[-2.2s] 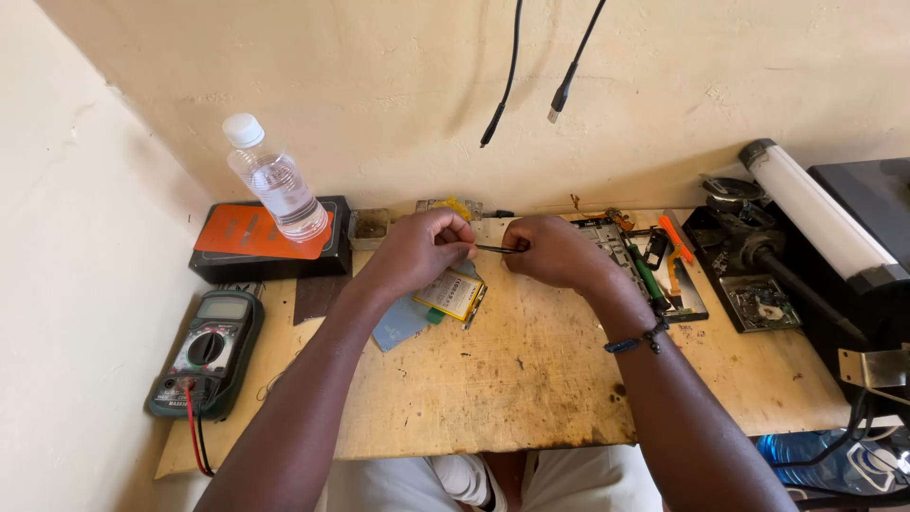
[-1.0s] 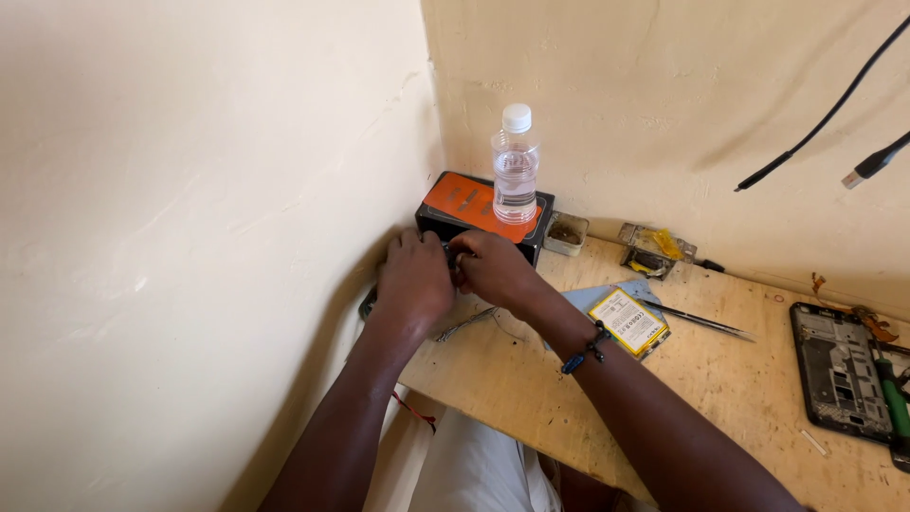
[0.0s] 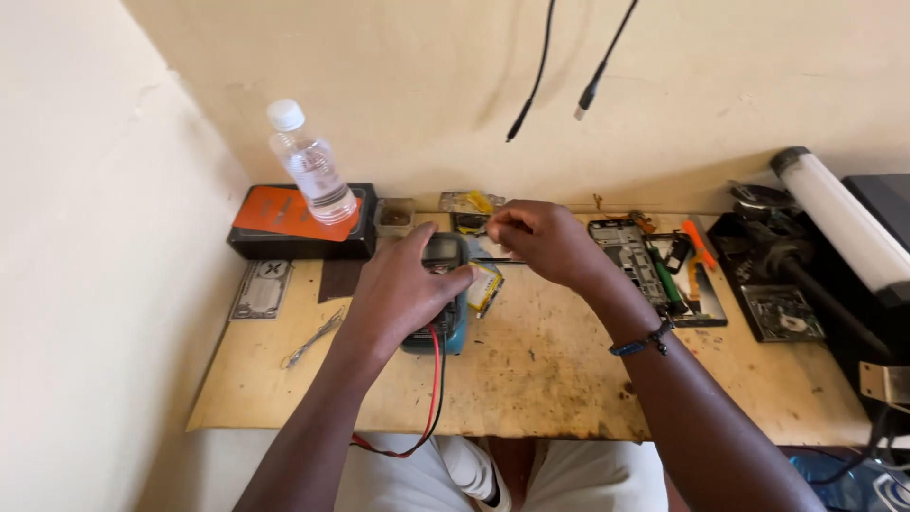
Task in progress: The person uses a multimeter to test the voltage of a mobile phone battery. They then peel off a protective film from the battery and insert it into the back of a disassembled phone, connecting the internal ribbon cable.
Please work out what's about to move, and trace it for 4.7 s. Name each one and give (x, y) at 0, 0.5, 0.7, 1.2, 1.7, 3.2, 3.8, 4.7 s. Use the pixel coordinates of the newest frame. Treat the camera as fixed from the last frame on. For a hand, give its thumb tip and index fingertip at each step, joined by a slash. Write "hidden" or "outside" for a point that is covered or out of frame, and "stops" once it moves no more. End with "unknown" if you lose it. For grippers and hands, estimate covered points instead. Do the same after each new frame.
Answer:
teal digital multimeter: (441, 294) (427, 289) (433, 287) (452, 276) (459, 289) (417, 225) (427, 240) (426, 242)
yellow-edged phone battery: (482, 287) (482, 287) (477, 289) (502, 290) (520, 290) hidden (506, 271) (506, 271)
left hand: (478, 268)/(435, 227) (460, 259)/(423, 228) (466, 256)/(432, 226) (494, 249)/(455, 214) (493, 269)/(461, 225) (382, 180)/(394, 166) (408, 188)/(402, 175) (403, 185)/(407, 167)
right hand: (498, 232)/(491, 230) (517, 251)/(513, 258) (490, 276)/(490, 277) (493, 304)/(506, 264) (517, 276)/(524, 264) (485, 247)/(465, 219) (478, 230)/(466, 220) (416, 243)/(420, 237)

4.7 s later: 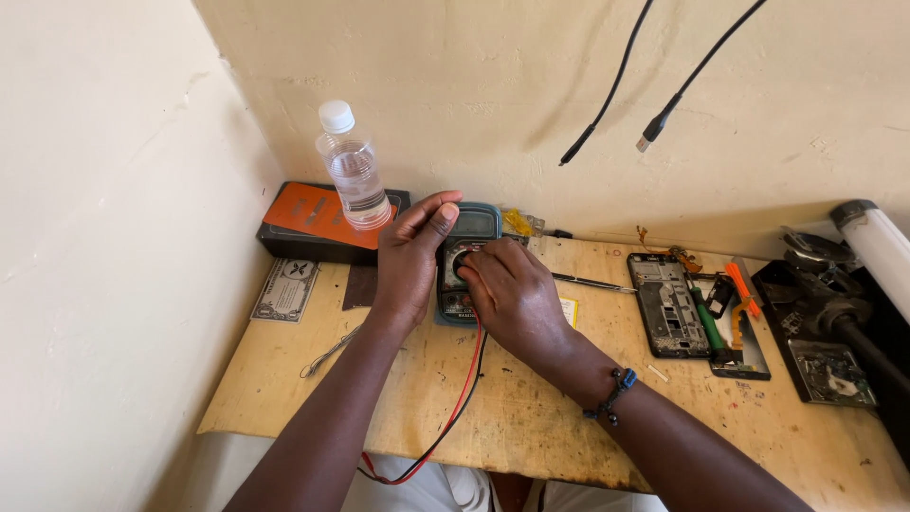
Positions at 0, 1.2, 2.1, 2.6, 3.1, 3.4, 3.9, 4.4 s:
teal digital multimeter: (468, 263) (470, 261) (457, 241) stops
yellow-edged phone battery: (564, 311) (564, 311) (564, 311) (564, 311) (564, 311) (564, 311) (564, 311) (531, 312)
red multimeter probe: hidden (439, 475) (450, 309) (572, 214) (610, 196) (608, 177) (573, 262) (547, 282)
black multimeter probe: hidden (392, 459) (452, 389) (573, 297) (564, 242) (557, 242) (547, 231) (549, 242)
left hand: (452, 203)/(458, 184) (442, 200)/(458, 183) (434, 160)/(466, 193) (564, 170)/(571, 164) (564, 256)/(559, 239) (570, 264)/(552, 253) (556, 241)/(555, 248) (541, 257)/(552, 247)
right hand: (459, 265)/(463, 258) (481, 301)/(469, 299) (578, 193)/(561, 230) (559, 255)/(558, 264) (596, 200)/(585, 212) (606, 189)/(584, 204) (569, 284)/(539, 291) (521, 341)/(536, 294)

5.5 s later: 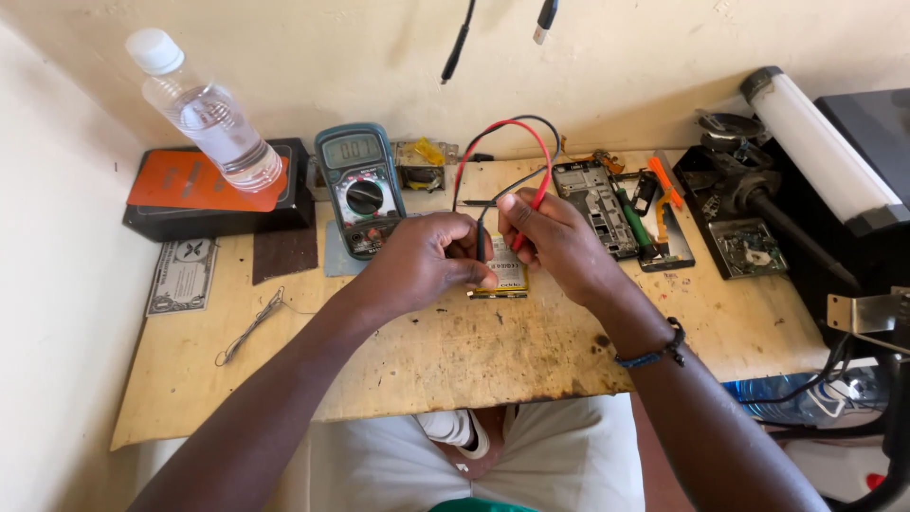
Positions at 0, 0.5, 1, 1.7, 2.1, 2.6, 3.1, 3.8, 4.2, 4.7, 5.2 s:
red multimeter probe: (529, 220) (536, 217) (534, 220) (535, 232) (534, 240) stops
right hand: (507, 194)/(502, 233) (510, 238)/(516, 230) (506, 244)/(510, 236) (512, 261)/(518, 252) (508, 273)/(513, 259) (505, 276)/(513, 264) stops

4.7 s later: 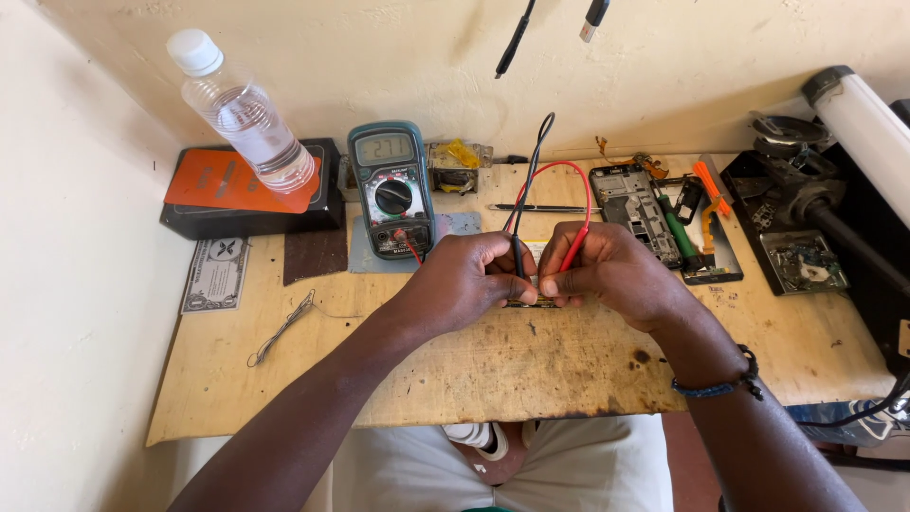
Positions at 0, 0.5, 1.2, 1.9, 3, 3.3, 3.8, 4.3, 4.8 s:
red multimeter probe: (572, 252) (572, 253) (571, 253) (572, 253) (571, 251) (572, 253) (572, 252) (567, 243) (541, 209)
left hand: (536, 291)/(532, 276) (539, 294)/(536, 279) (535, 292)/(536, 280) (536, 293)/(536, 280) (535, 295)/(533, 283) (536, 294)/(534, 282) (537, 293)/(535, 282) (530, 288)/(533, 269) (525, 244)/(525, 227)
right hand: (540, 289)/(549, 277) (541, 290)/(548, 278) (541, 291)/(548, 278) (540, 290)/(547, 278) (541, 292)/(548, 281) (541, 291)/(548, 278) (540, 292)/(548, 279) (542, 281)/(543, 270) (524, 182)/(525, 210)

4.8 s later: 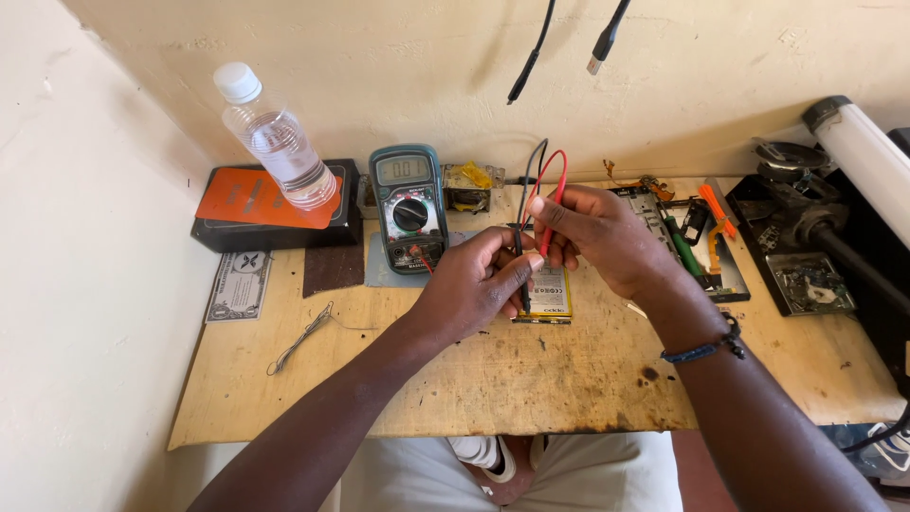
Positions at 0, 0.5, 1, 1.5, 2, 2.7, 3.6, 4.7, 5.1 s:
teal digital multimeter: (409, 210) (409, 210) (409, 210) (410, 207) (416, 201) (418, 197) (232, 159) (221, 295) (207, 321)
red multimeter probe: (550, 228) (576, 253) (575, 247) (570, 251) (573, 251) (575, 253) (577, 271) (418, 267) (455, 263)
black multimeter probe: (522, 277) (542, 275) (549, 269) (545, 271) (548, 272) (548, 277) (559, 277) (264, 265) (286, 261)
left hand: (536, 261)/(536, 245) (526, 218)/(540, 218) (405, 181)/(376, 174) (429, 207)/(395, 221) (415, 209)/(404, 212) (450, 199)/(378, 176) (235, 189)/(230, 106) (258, 302)/(232, 273) (299, 309)/(301, 300)
right hand: (535, 202)/(535, 228) (526, 174)/(527, 202) (540, 161)/(546, 201) (532, 165)/(538, 204) (529, 166)/(536, 204) (526, 172)/(534, 209) (517, 199)/(526, 225) (283, 279)/(245, 242) (344, 282)/(316, 265)

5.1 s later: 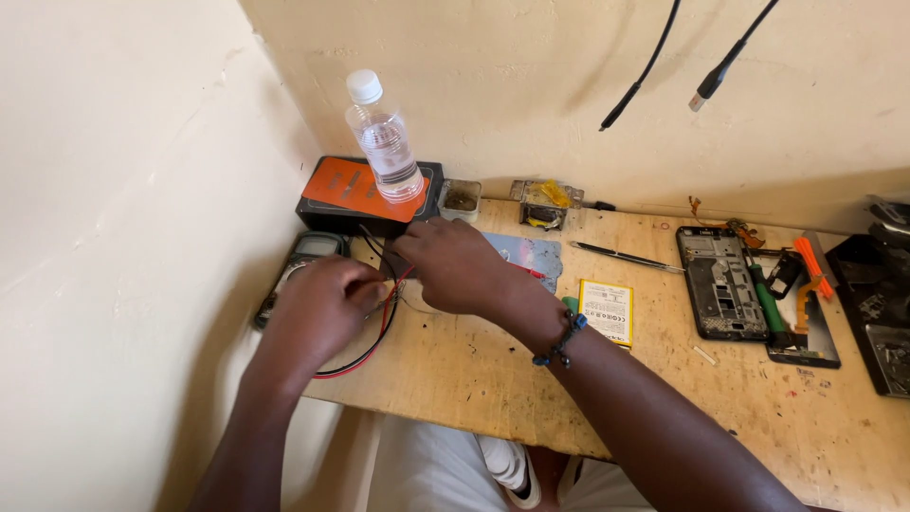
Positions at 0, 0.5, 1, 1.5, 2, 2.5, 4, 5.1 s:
yellow-edged phone battery: (606, 313) (606, 313) (606, 313) (606, 313) (606, 313) (611, 315) (606, 320) (585, 185)
red multimeter probe: (529, 272) (413, 228) (446, 180) (436, 362) (504, 465) (504, 465) hidden hidden
black multimeter probe: (375, 246) (403, 221) (453, 175) (463, 353) (511, 457) hidden hidden hidden
left hand: (381, 289)/(383, 282) (399, 314)/(394, 297) (400, 312)/(399, 298) (391, 203)/(411, 226) (450, 296)/(450, 300) (585, 264)/(591, 264) (591, 275)/(593, 275) (570, 183)/(577, 173)
right hand: (422, 273)/(401, 254) (427, 227)/(415, 224) (438, 180)/(426, 179) (383, 297)/(391, 290) (499, 256)/(493, 265) (616, 284)/(618, 273) (584, 332)/(599, 279) (597, 211)/(603, 210)

